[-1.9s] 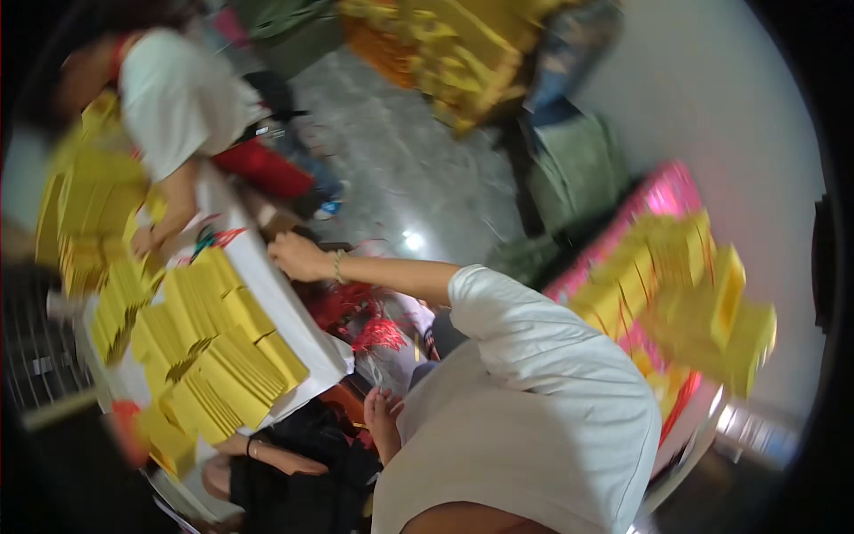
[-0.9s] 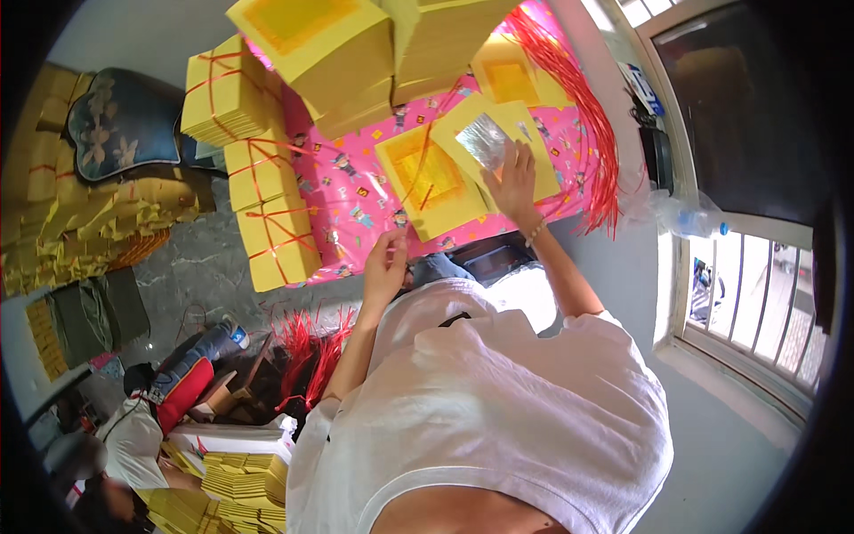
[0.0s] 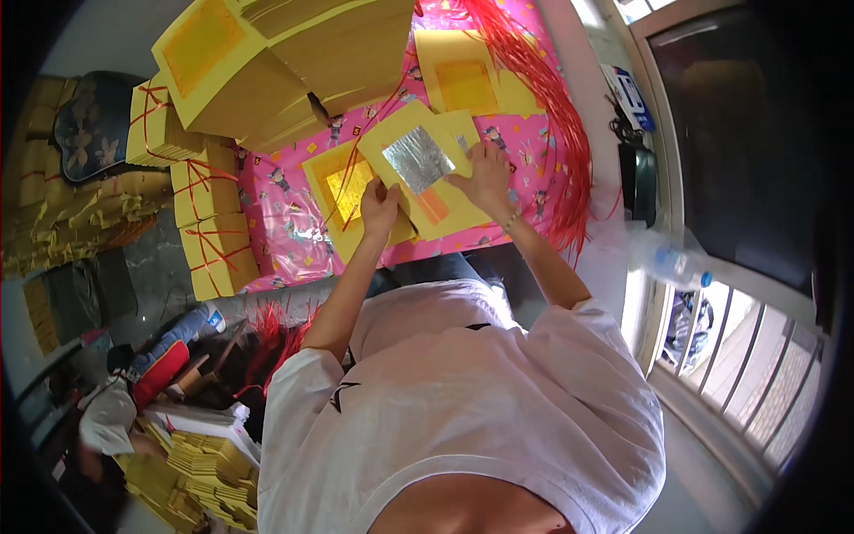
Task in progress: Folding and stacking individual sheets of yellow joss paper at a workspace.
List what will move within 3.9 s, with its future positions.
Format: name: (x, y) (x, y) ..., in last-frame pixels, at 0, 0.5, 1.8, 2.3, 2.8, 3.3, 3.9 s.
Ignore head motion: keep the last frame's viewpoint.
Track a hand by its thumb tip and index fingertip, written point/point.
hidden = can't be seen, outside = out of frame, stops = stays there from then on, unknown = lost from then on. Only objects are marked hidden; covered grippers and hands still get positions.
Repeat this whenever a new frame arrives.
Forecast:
stack of yellow joss paper with silver foil: (424, 170) (446, 173) (459, 210) (469, 223) (473, 237) stops
yellow joss paper sheet with silver foil: (423, 167) (441, 175) stops
left hand: (396, 185)/(388, 176) (412, 200)/(397, 185) (444, 227)/(401, 197) (439, 228)/(410, 199) (437, 226)/(424, 202) (435, 232)/(432, 219) (431, 223)/(430, 218)
right hand: (453, 178)/(475, 156) (478, 198)/(491, 185) (478, 184)/(481, 159) (467, 132)/(471, 107) (426, 108)/(421, 99) (469, 178)/(463, 163) (475, 213)/(471, 202)

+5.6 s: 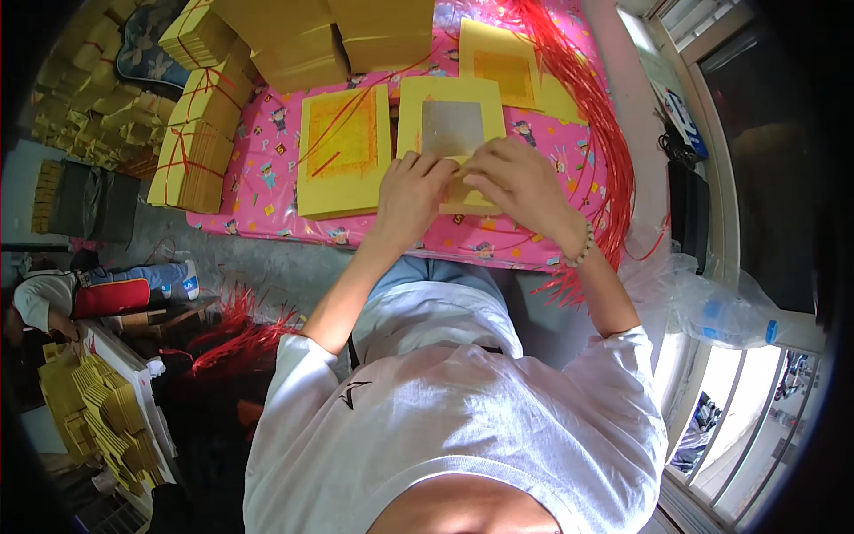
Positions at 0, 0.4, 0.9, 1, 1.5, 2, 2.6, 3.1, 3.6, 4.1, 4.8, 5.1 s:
yellow joss paper sheet with silver foil: (451, 125) (441, 124) (446, 131) (461, 147) (477, 147) (466, 119) (465, 124) (470, 127) (472, 129) (473, 155) (468, 168) (468, 175)
left hand: (445, 185)/(452, 170) (390, 149)/(392, 142) (386, 145)/(392, 132) (399, 147)/(406, 135) (454, 146)/(452, 121) (445, 131)/(436, 106) (438, 132)/(434, 107) (449, 109)/(454, 101) (451, 121)/(450, 103) (447, 144)/(448, 124) (450, 144)/(457, 133) (449, 153)/(456, 138)
right hand: (479, 183)/(480, 171) (556, 88)/(530, 77) (545, 85)/(510, 77) (534, 78)/(496, 73) (472, 107)/(444, 92) (525, 99)/(496, 88) (473, 139)/(487, 104) (483, 115)/(479, 103) (482, 134)/(492, 99) (490, 149)/(486, 135) (510, 124)/(498, 126) (497, 168)/(488, 178)

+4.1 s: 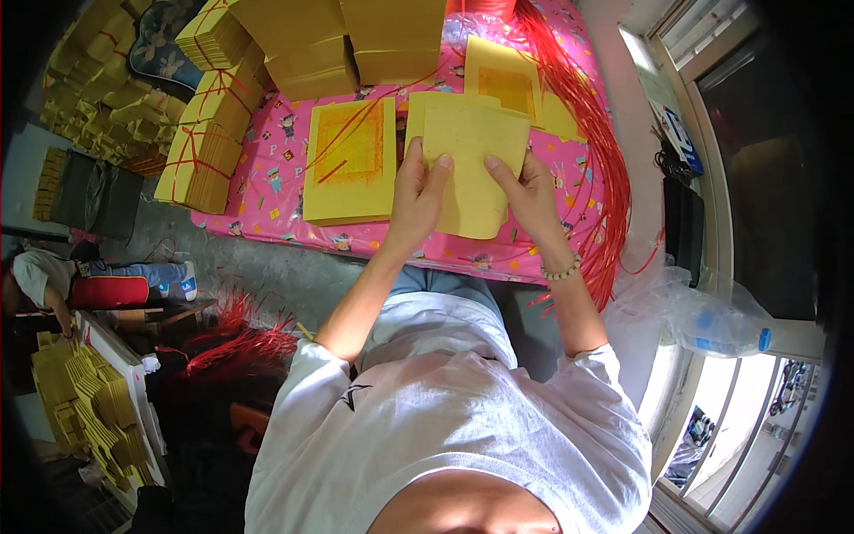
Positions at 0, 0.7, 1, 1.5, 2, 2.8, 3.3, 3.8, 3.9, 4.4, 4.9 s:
yellow joss paper sheet with silver foil: (472, 168) (467, 180) (466, 186) (467, 185) (463, 184) (484, 232) (549, 189) stops
left hand: (448, 157)/(450, 137) (451, 157)/(458, 147) (450, 165)/(457, 151) (449, 166)/(456, 151) (446, 167)/(452, 150) (475, 208)/(482, 197) (435, 206)/(435, 184) (428, 216)/(432, 198) (427, 215)/(431, 200) (429, 212)/(428, 204) (429, 208)/(426, 202)
right hand: (489, 162)/(485, 149) (508, 139)/(497, 141) (495, 181)/(487, 191) (490, 221)/(480, 224) (498, 226)/(489, 228) (529, 217)/(528, 206) (581, 197)/(584, 197) (512, 207)/(519, 189) (494, 218)/(496, 197) (489, 210)/(492, 201) (488, 205)/(491, 199)

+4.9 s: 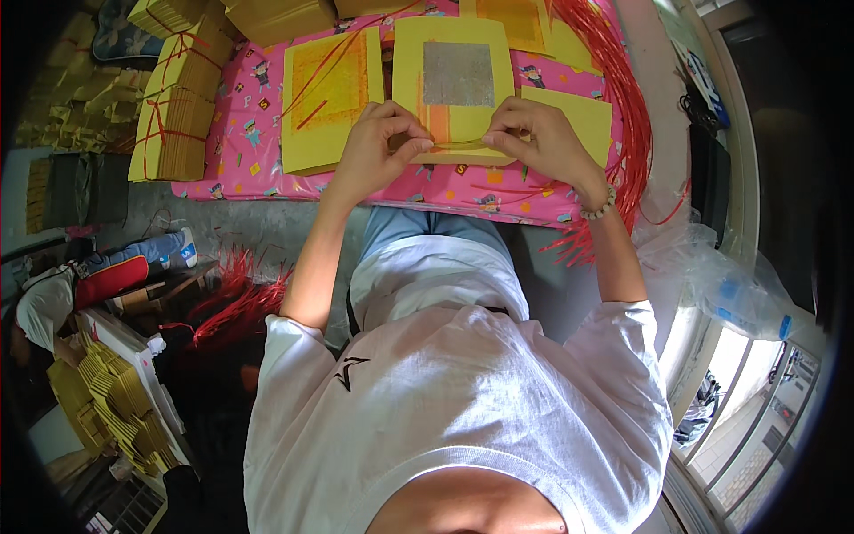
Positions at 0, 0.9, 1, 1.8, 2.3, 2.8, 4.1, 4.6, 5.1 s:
yellow joss paper sheet with silver foil: (455, 84) (457, 64) (469, 46) (467, 77) (481, 73) (482, 83) (498, 109) (480, 104) (483, 118)
left hand: (425, 146)/(422, 139) (435, 116)/(442, 98) (421, 100)/(425, 81) (430, 85)/(419, 48) (446, 80)/(439, 51) (466, 70)/(457, 46) (471, 100)/(457, 58) (462, 81)/(467, 71) (467, 99)/(466, 74)
right hand: (495, 140)/(498, 134) (508, 92)/(521, 56) (525, 75)/(544, 41) (461, 129)/(475, 49) (466, 110)/(484, 62) (494, 69)/(492, 56) (504, 110)/(504, 92) (503, 78)/(487, 78) (525, 71)/(512, 69)

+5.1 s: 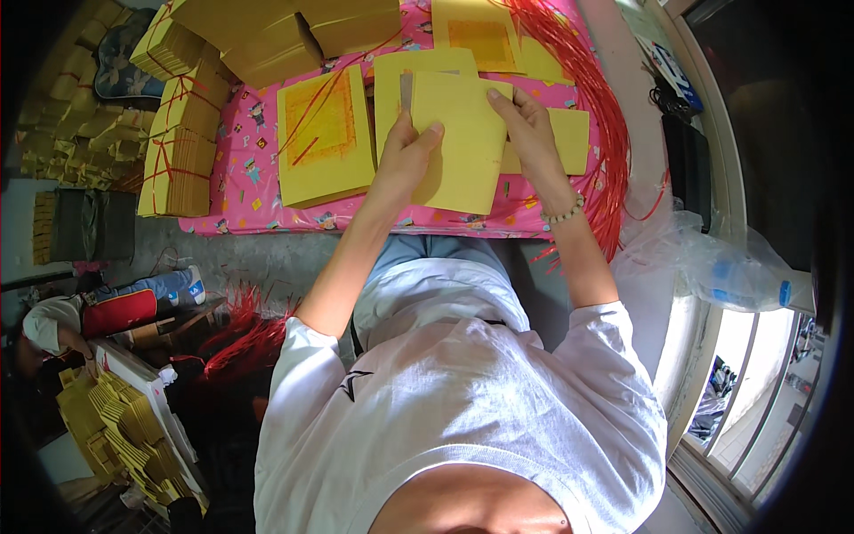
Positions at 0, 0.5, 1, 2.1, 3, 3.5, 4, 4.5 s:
yellow joss paper sheet with silver foil: (458, 142) (453, 155) (443, 156) (517, 159) (535, 141) (541, 132) stops
left hand: (442, 126)/(439, 102) (435, 139)/(436, 114) (425, 139)/(425, 119) (435, 154)/(425, 133) (414, 178)/(414, 161) (408, 184)/(408, 166) (407, 177)/(405, 170) (408, 170)/(405, 166)
right hand: (492, 92)/(481, 92) (481, 145)/(471, 143) (469, 197)/(461, 194) (563, 169)/(559, 160) (571, 156)/(588, 151) (476, 175)/(477, 147) (470, 168)/(471, 159) (467, 161)/(471, 157)

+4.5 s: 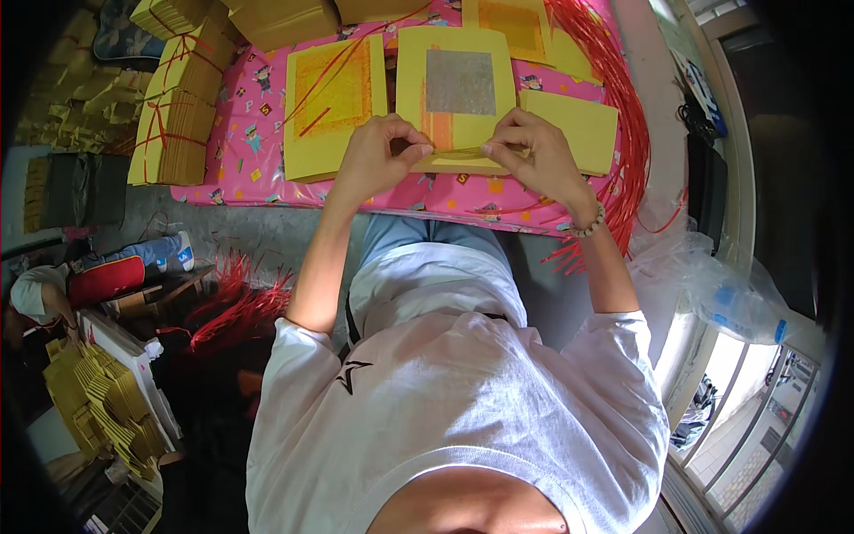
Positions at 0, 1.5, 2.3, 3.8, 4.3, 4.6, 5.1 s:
yellow joss paper sheet with silver foil: (456, 91) (488, 96) (488, 103) (501, 127) (499, 139) (488, 137) (474, 121)
left hand: (427, 152)/(423, 147) (435, 121)/(440, 101) (463, 93)/(464, 66) (478, 130)/(469, 84) (480, 136)/(469, 92) (470, 118)/(463, 86) (462, 95)/(464, 85)
right hand: (492, 150)/(495, 146) (477, 145)/(506, 70) (500, 98)/(499, 77) (510, 143)/(521, 104) (513, 149)/(514, 117) (507, 124)/(499, 108) (492, 97)/(484, 91)

